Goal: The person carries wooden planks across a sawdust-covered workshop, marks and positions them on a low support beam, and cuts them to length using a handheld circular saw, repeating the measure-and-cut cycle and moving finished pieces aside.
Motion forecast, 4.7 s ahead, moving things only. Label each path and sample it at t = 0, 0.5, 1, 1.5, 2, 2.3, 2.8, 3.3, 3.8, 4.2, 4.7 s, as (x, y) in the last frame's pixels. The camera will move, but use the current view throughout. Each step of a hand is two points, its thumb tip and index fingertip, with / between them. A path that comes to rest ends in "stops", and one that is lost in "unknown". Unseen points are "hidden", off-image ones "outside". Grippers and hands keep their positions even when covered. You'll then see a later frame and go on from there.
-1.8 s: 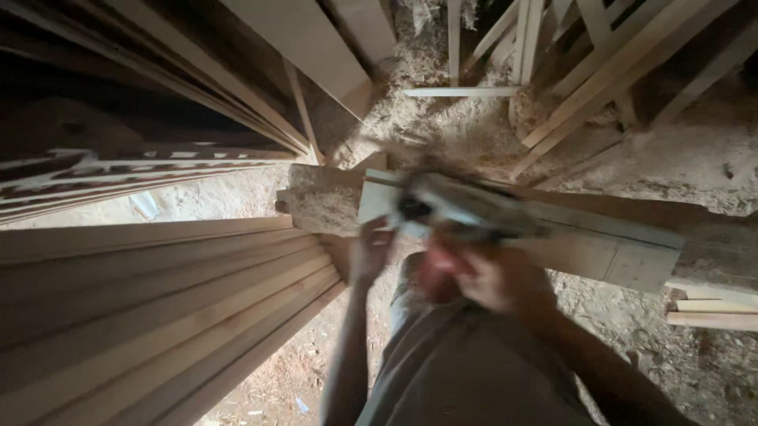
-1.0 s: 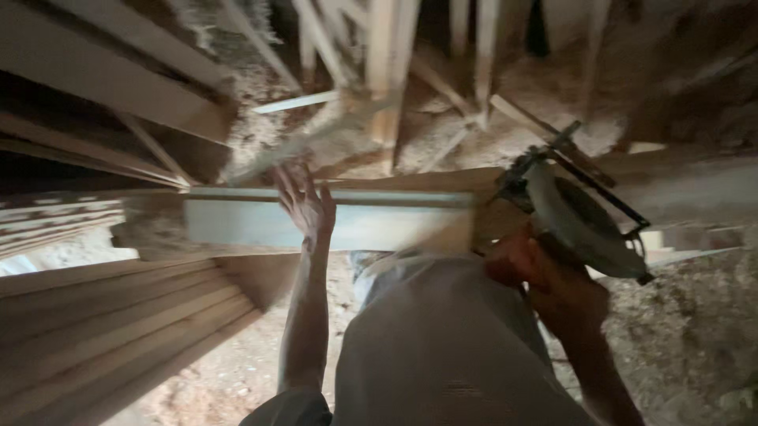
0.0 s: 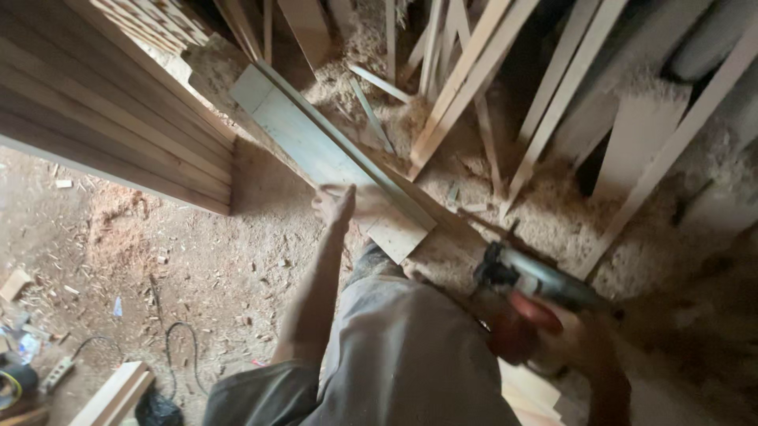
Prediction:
red and grey circular saw: (539, 302) (550, 309) (541, 323) stops
pale wooden plank: (332, 162) (334, 161) (328, 169) (323, 236) (371, 341) (433, 421) (504, 422) (514, 407) (516, 401) stops
left hand: (356, 185)/(315, 183) (361, 141)/(299, 158) (339, 157)/(290, 168) (293, 228)/(294, 212) (352, 315)/(389, 329) (396, 382)/(409, 382) (335, 376)/(327, 376) (359, 390)/(355, 373) (354, 395)/(352, 382) (359, 390)/(354, 376) (368, 391)/(362, 374)
right hand: (535, 322)/(538, 302) (556, 311)/(584, 297) (398, 287)/(428, 262) (367, 328)/(384, 301) outside/(407, 419) outside outside outside outside/(512, 417) outside outside

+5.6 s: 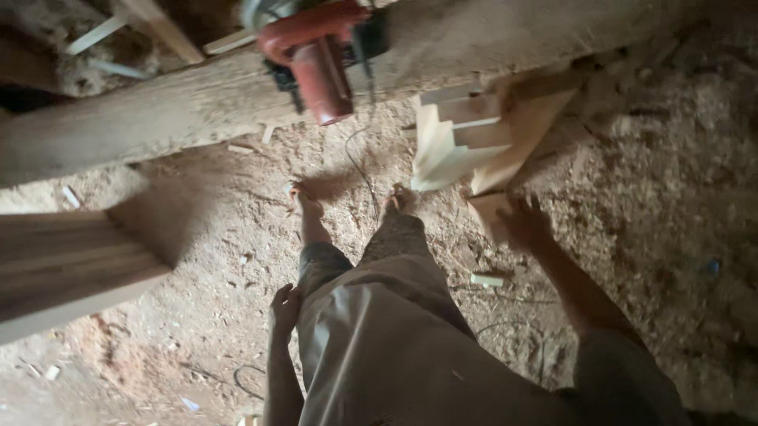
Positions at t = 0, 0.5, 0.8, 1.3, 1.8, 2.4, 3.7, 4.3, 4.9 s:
red and grey circular saw: (314, 45) (314, 45) (314, 45) (314, 45) (314, 45) (295, 0) (208, 88) (207, 101) (171, 102)
pale wooden plank: (495, 215) (471, 232) (375, 242) (133, 164) (141, 151) (58, 112) outside (13, 96) (3, 94)
left hand: (298, 282)/(292, 275) (306, 251)/(298, 222) (322, 263)/(314, 212) (79, 202)/(102, 176) (38, 170)/(59, 148) (214, 114)/(231, 123) (175, 117)/(193, 116) (195, 131)/(187, 148) (173, 136)/(178, 147)
right hand: (508, 235)/(492, 204) (458, 253)/(448, 227) (347, 300)/(332, 258) (128, 215)/(104, 175) (178, 181)/(205, 140) (221, 72)/(216, 59) (173, 119)/(137, 85) (160, 138)/(147, 120) (129, 145)/(115, 120)

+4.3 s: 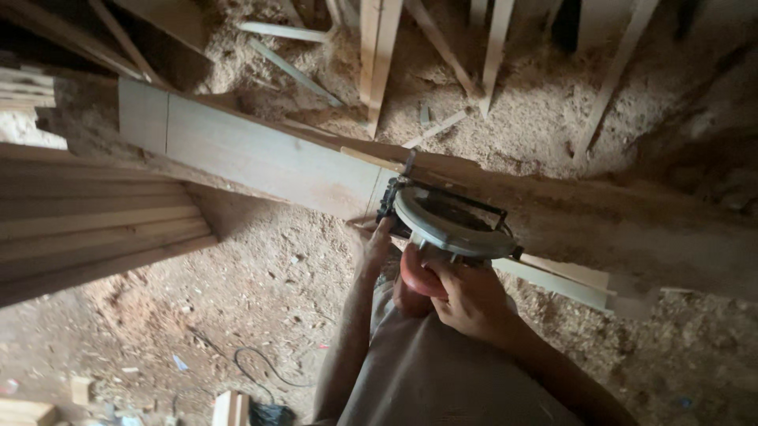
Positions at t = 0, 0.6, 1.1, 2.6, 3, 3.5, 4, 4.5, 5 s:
red and grey circular saw: (448, 234) (422, 228) (336, 203) (187, 149) (140, 133) (89, 118) (200, 151) (464, 237) (587, 247)
pale wooden plank: (267, 156) (269, 163) (267, 168) (278, 172) stops
thin wooden offcut strip: hidden hidden hidden hidden hidden hidden hidden (297, 145) (277, 132)
left hand: (391, 220)/(364, 220) (366, 215)/(355, 214) (297, 189)/(296, 192) (191, 158)/(149, 152) (159, 147)/(152, 139) (112, 125)/(110, 118) (169, 161)/(168, 141) (312, 158)/(315, 133) (310, 150)/(291, 130)
right hand: (434, 290)/(426, 268) (405, 286)/(400, 260) (309, 256)/(311, 230) (138, 207)/(154, 183) (91, 193)/(93, 163) (30, 154)/(39, 144) (188, 197)/(170, 176) (421, 272)/(421, 238) (533, 284)/(535, 253)

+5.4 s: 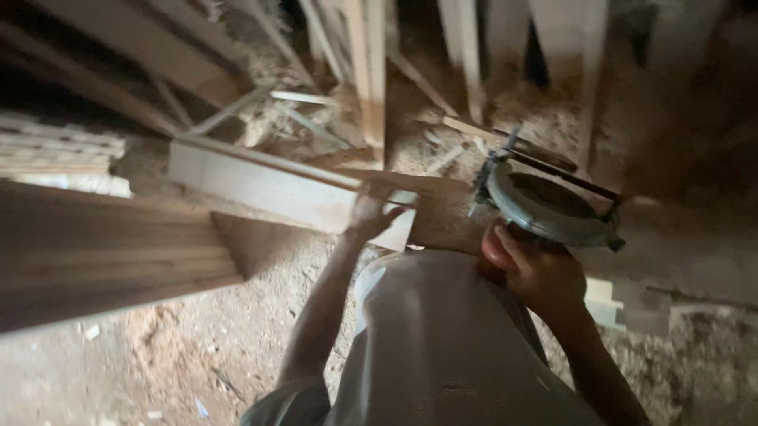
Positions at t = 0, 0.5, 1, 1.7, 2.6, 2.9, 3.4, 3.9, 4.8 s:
red and grey circular saw: (545, 215) (524, 203) (546, 213) (543, 227) stops
pale wooden plank: (290, 192) (292, 189) (290, 186) (289, 196) (393, 311) (461, 385) (571, 396) (589, 354) (581, 317)
pale wooden plank: hidden hidden hidden hidden hidden (630, 301) (630, 301) (630, 301) (619, 290)
left hand: (400, 205)/(391, 182) (311, 200)/(276, 197) (313, 213)/(291, 218) (299, 181)/(262, 211) (365, 295)/(378, 288) (435, 350)/(466, 338) (446, 369)/(440, 351) (410, 391)/(401, 379) (416, 402)/(412, 390)
right hand: (512, 257)/(499, 229) (524, 234)/(509, 209) (557, 242)/(549, 213) (448, 338)/(464, 314) (465, 393)/(489, 362) outside (576, 415)/(574, 400) (609, 367)/(619, 345) (667, 302)/(694, 282)

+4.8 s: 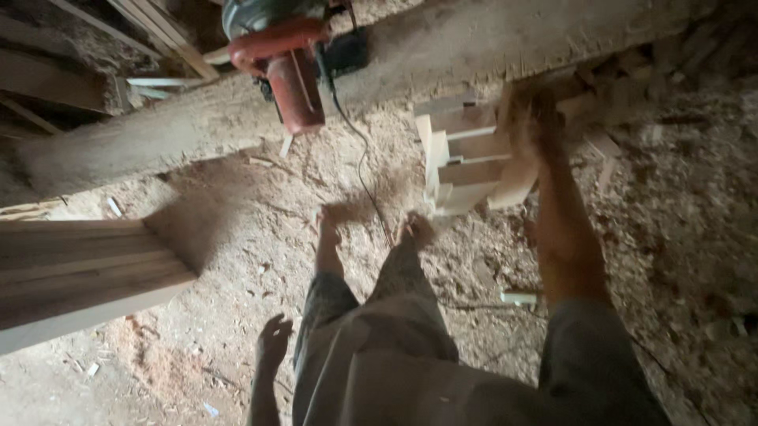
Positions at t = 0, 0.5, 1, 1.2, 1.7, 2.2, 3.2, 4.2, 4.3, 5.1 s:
red and grey circular saw: (284, 53) (284, 53) (284, 53) (284, 53) (284, 53) (284, 53) (284, 53) (275, 40) (285, 46) (227, 105)
pale wooden plank: (519, 148) (547, 168) (546, 245) (525, 238) (417, 248) (266, 212) (166, 157) (127, 140) (130, 142) (197, 154)
left hand: (293, 314)/(292, 306) (315, 291)/(309, 282) (329, 278)/(324, 269) (318, 279)/(315, 268) (347, 293)/(336, 268) (214, 252)/(201, 225) (68, 191)/(99, 168) (153, 131)/(113, 158) (147, 129)/(114, 141) (5, 120)/(7, 114)
right hand: (521, 122)/(538, 86) (537, 175)/(552, 132) (554, 281)/(561, 261) (520, 276)/(525, 258) (406, 315)/(387, 269) outside (138, 189)/(153, 153) (304, 60)/(293, 27) (310, 63)/(298, 35) (239, 141)/(230, 110)

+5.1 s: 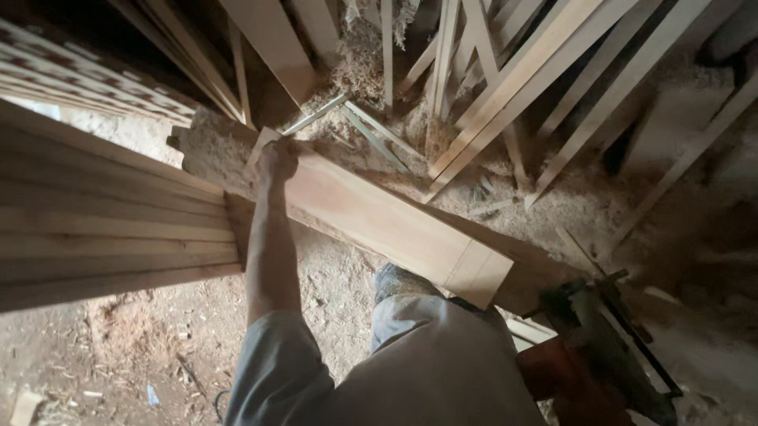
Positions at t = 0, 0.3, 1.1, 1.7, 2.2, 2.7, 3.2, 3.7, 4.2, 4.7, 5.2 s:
red and grey circular saw: (592, 349) (581, 366) (536, 318) (530, 316) (510, 309) (460, 280) (394, 244) (338, 218) (293, 189) (252, 167) (255, 172)
pale wooden plank: (381, 221) (380, 219) (397, 226) (400, 227) (430, 238) (412, 235) (397, 230) (391, 234) (382, 225) stops
left hand: (297, 139)/(298, 131) (305, 147)/(305, 142) (459, 290)/(452, 291) (448, 288)/(436, 288) (438, 282)/(436, 292) (392, 257)/(393, 265) (348, 244)/(351, 239) (300, 205)/(291, 205) (264, 187)/(256, 183) (245, 184)/(236, 178) (204, 182)/(197, 174)
right hand: (566, 366)/(567, 330) (556, 392)/(560, 354) (519, 363)/(513, 325) (511, 365)/(509, 339) (492, 359)/(496, 338) (435, 333)/(445, 314) (364, 289)/(370, 272) (306, 253)/(312, 236) (248, 224)/(263, 195) (214, 202)/(218, 178) (239, 213)/(228, 188)

